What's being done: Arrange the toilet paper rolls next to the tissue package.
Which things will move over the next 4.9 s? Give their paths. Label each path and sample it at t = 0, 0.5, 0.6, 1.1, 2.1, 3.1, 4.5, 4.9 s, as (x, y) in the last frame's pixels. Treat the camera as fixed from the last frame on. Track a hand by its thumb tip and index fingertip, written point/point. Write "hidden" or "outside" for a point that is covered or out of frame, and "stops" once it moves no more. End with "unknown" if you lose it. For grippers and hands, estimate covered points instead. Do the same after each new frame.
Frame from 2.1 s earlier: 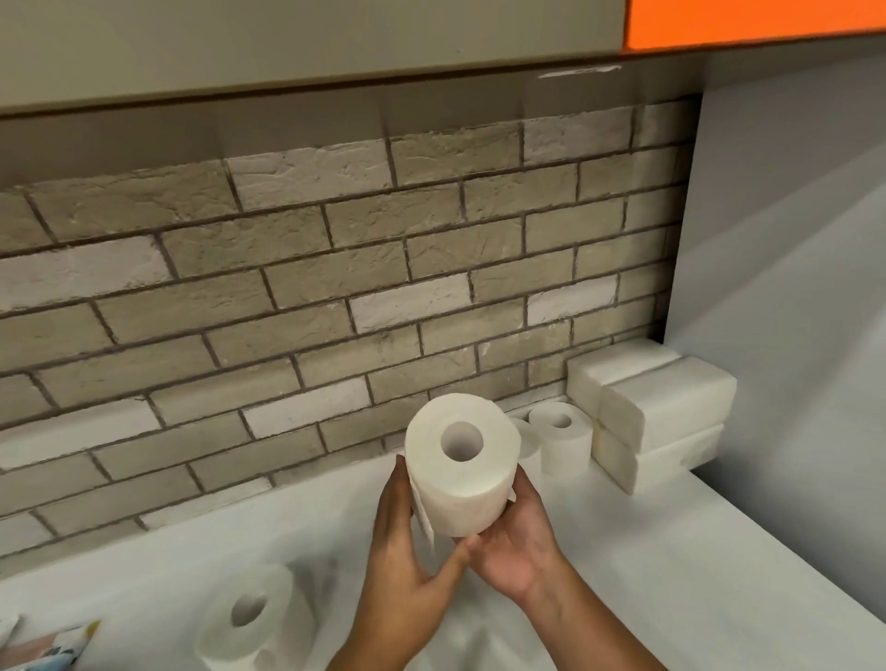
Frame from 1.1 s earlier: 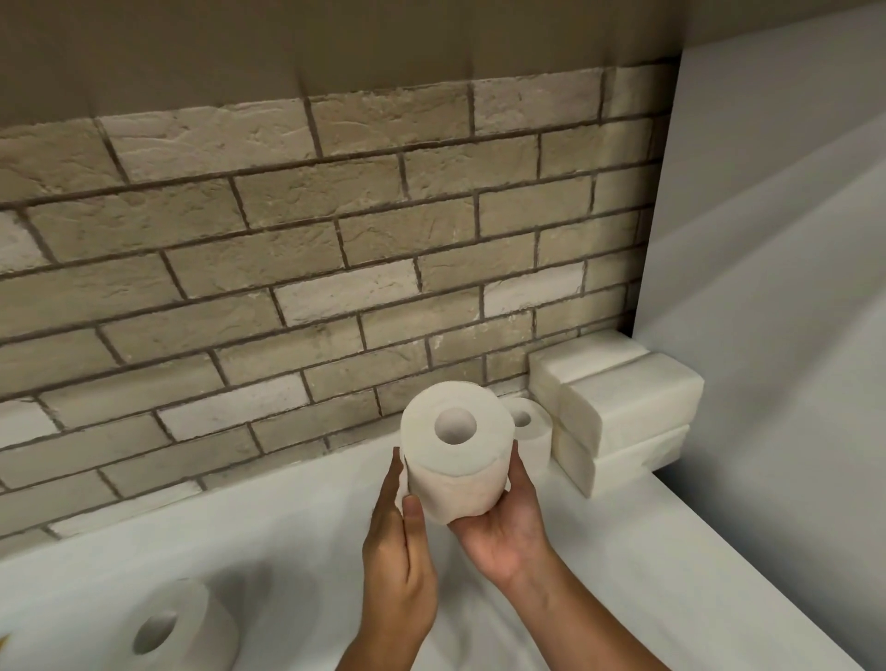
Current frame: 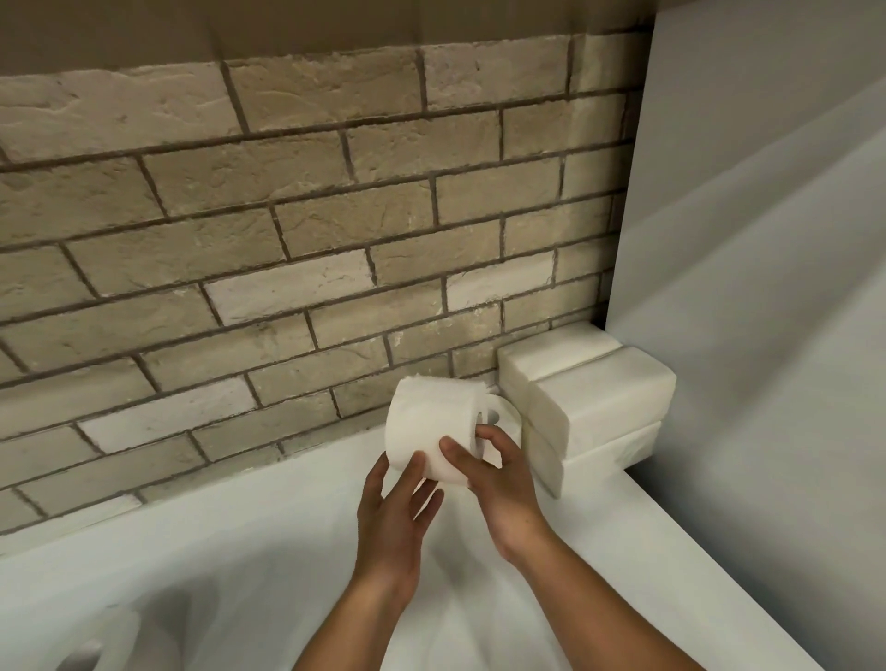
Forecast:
white toilet paper roll: (435, 429) (469, 391) (475, 392) (470, 394) (476, 397) (476, 390) (481, 393) (489, 392)
white toilet paper roll: (111, 647) (111, 647) (111, 647) (111, 647) (196, 593) (415, 414) stops
left hand: (425, 463)/(408, 449) (304, 522)/(301, 496) (290, 536)/(288, 513) (253, 571)/(253, 555) (223, 622)/(187, 584) (429, 430)/(414, 396) (401, 432)/(380, 397) (319, 474)/(310, 453)
right hand: (441, 446)/(457, 435) (463, 411)/(472, 379) (469, 413)/(475, 380) (474, 414)/(472, 376) (419, 492)/(421, 460) (471, 414)/(474, 376) (467, 398)/(477, 364) (404, 423)/(412, 395)

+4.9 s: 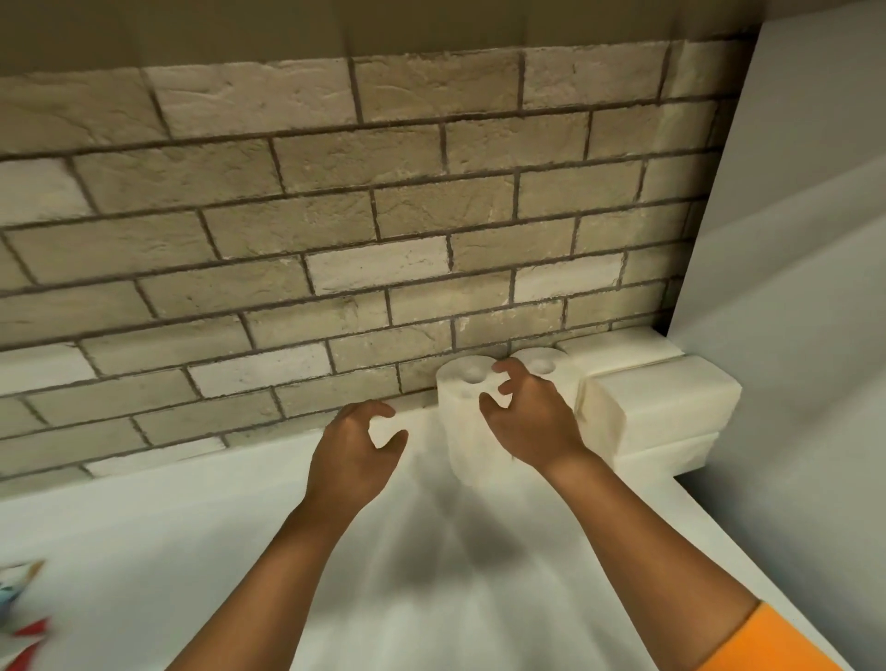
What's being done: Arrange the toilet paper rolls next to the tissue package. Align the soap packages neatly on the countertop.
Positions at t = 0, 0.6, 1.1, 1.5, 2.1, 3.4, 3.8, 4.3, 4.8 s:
white Dove soap package: hidden outside outside outside outside outside (216, 639) (295, 603) (294, 561)
white Dove soap package: hidden outside outside outside outside (231, 608) (355, 564) (397, 547) (397, 523)
left hand: (399, 432)/(391, 414) (177, 615)/(183, 594) outside outside outside outside outside/(206, 640) (285, 646)/(272, 586) (272, 608)/(287, 574)
right hand: (480, 395)/(487, 372) (234, 587)/(252, 565) outside outside outside (243, 603)/(253, 591) (374, 569)/(382, 555) (406, 538)/(417, 513) (425, 568)/(403, 535)

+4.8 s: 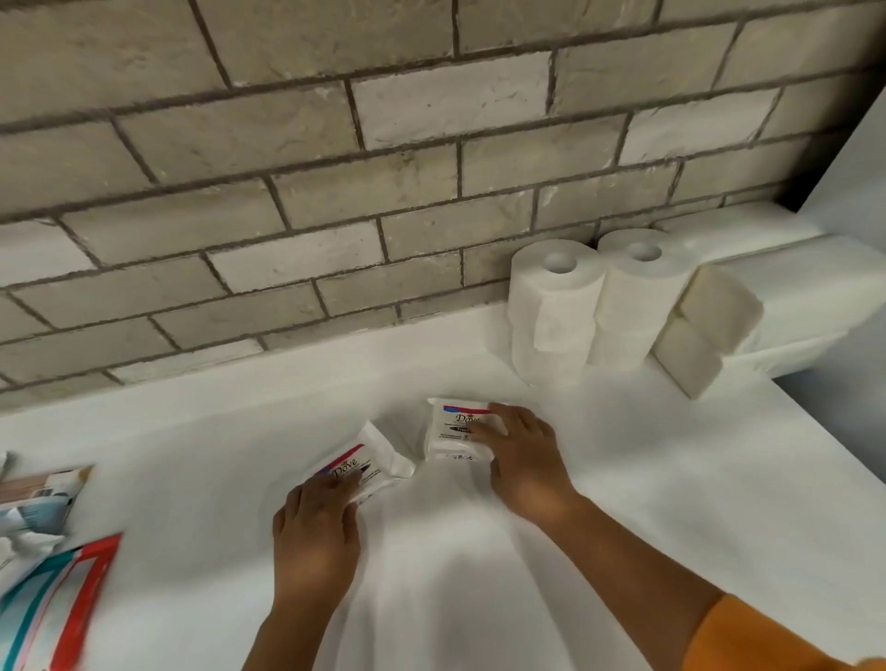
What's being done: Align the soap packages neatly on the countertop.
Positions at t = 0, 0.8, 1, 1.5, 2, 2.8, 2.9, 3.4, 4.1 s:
white Dove soap package: (356, 469) (394, 385) (401, 379) (415, 374) (410, 381) stops
white Dove soap package: (462, 430) (474, 363) stops
white Dove soap package: (17, 558) (17, 558) (17, 558) (17, 558) (17, 558) (17, 558) (17, 558) (17, 558) outside
left hand: (344, 518)/(353, 484) (410, 426)/(397, 390) (427, 413)/(409, 377) (447, 412)/(425, 372) (442, 446)/(425, 415) (240, 546)/(245, 551) (169, 577)/(177, 581) outside outside
right hand: (502, 477)/(473, 443) (479, 405)/(473, 366) (481, 408)/(473, 365) (485, 414)/(476, 365) (486, 423)/(478, 385) (341, 494)/(338, 487) (284, 515)/(278, 508) (12, 590)/(24, 577) outside

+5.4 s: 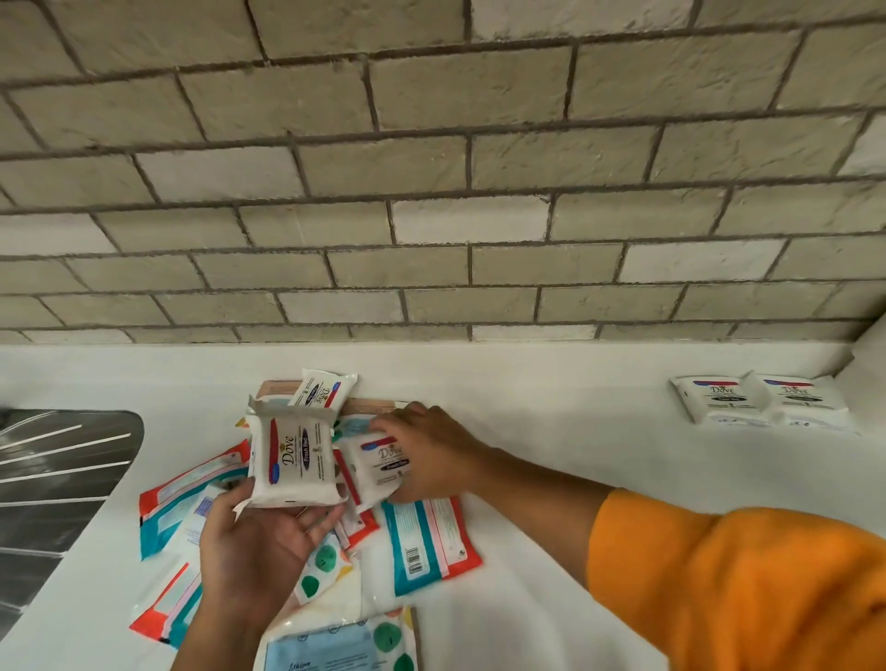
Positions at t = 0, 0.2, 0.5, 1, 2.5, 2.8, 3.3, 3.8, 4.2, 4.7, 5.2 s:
white Dove soap package: (293, 454) (324, 455) (454, 450) (645, 409) (714, 384) (715, 383) (714, 381) (716, 382) (726, 381) stops
white Dove soap package: (377, 465) (453, 433) (599, 460) (739, 461) (787, 384) (788, 383) (798, 382) (795, 381) (807, 381) stops
left hand: (262, 479)/(295, 457) (297, 490)/(334, 472) (440, 484)/(458, 443) (654, 428)/(653, 412) (748, 408)/(705, 388) (755, 407)/(708, 385) (769, 401)/(705, 386) (767, 398)/(707, 386) (774, 401)/(733, 386) (708, 432)/(711, 422) (564, 509)/(575, 497)
right hand: (392, 495)/(378, 423) (468, 473)/(466, 414) (609, 499)/(605, 449) (765, 493)/(756, 449) (808, 402)/(794, 367) (807, 403)/(798, 369) (819, 425)/(810, 384) (815, 427)/(803, 379) (823, 414)/(806, 376) (793, 424)/(775, 401) (629, 498)/(617, 486)

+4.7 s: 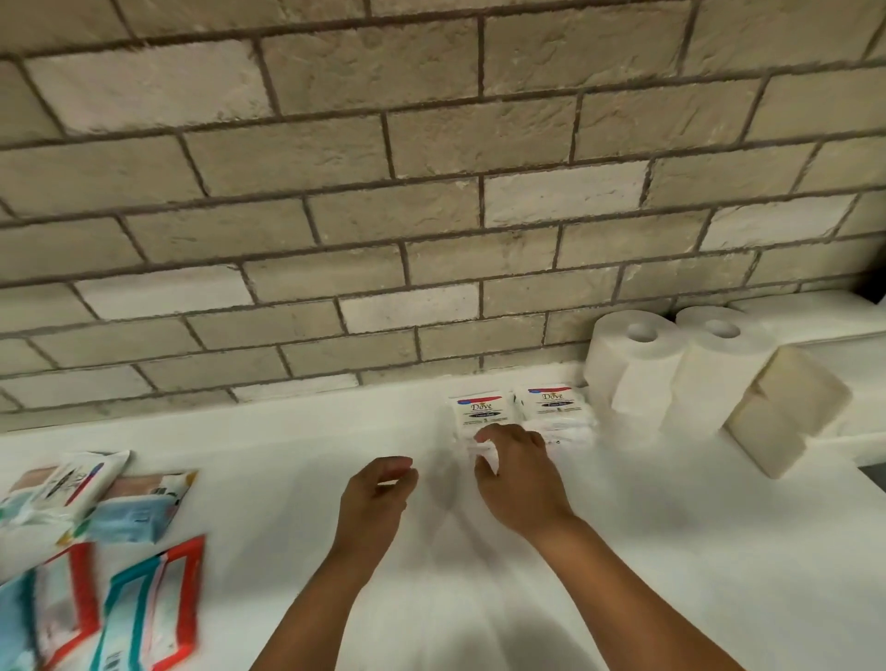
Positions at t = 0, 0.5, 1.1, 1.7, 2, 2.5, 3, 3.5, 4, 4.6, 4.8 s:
white Dove soap package: hidden outside outside outside outside (15, 615) (102, 574) (143, 555) (196, 562) (370, 535) (455, 510)
white Dove soap package: (75, 486) (75, 486) (75, 486) (75, 486) (75, 486) (75, 486) (86, 476) (100, 479) (131, 509) (292, 525) (367, 492)
left hand: (411, 476)/(415, 465) (231, 587)/(239, 573) outside outside outside (13, 628)/outside (52, 495)/(33, 488) (104, 499)/(55, 495) (89, 534)/(63, 517) (240, 580)/(280, 526) (337, 521)/(360, 496)
right hand: (480, 458)/(476, 435) (297, 564)/(298, 551) (97, 630)/(110, 616) (68, 632)/(89, 613) (73, 626)/(88, 608) (21, 598)/outside (85, 573)/(95, 566) (128, 579)/(136, 548) (239, 538)/(191, 555) (398, 502)/(362, 525) (472, 486)/(439, 486)

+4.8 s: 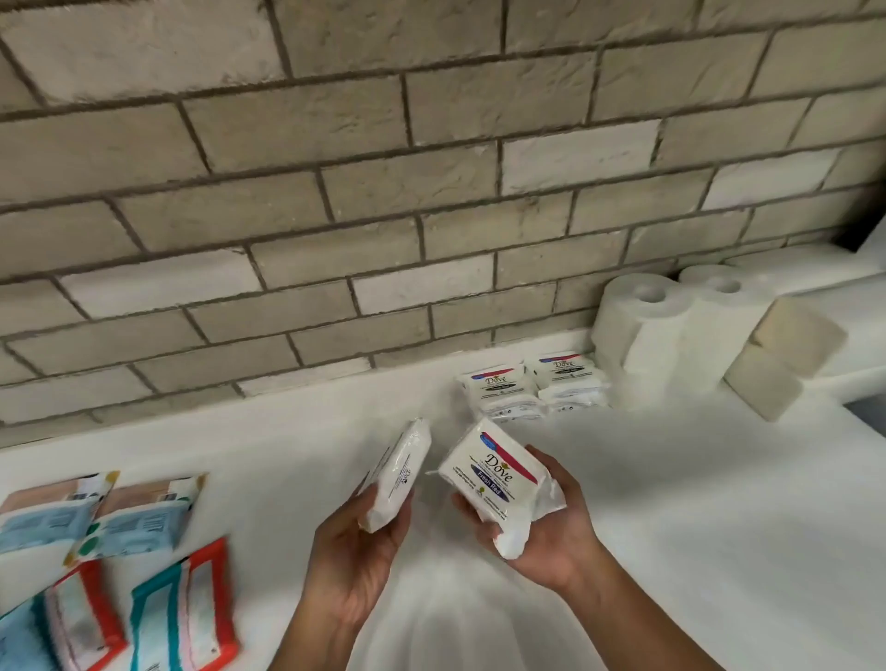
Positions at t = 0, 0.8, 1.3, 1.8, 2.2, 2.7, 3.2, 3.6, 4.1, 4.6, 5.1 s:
white Dove soap package: (498, 480) (584, 371) (574, 360) (572, 359) stops
white Dove soap package: (396, 475) (498, 375) (492, 375) (481, 382) (483, 381) (500, 374) stops
left hand: (389, 502)/(400, 478) (504, 385)/(473, 362) (493, 389)/(463, 375) (503, 384)/(487, 384) (488, 396)/(507, 420) (506, 384)/(490, 376) (513, 376)/(486, 376) (516, 375)/(483, 373) (509, 431)/(457, 411) (380, 541)/(382, 530) (172, 639)/(172, 630)
right hand: (513, 455)/(476, 459) (583, 388)/(565, 378) (578, 362)/(576, 358) (578, 367)/(583, 364) (576, 366)/(580, 372) (575, 369)/(577, 373) (571, 366)/(587, 389) (574, 367)/(571, 380) (573, 407)/(574, 425) (481, 500)/(478, 499) (292, 558)/(300, 557)

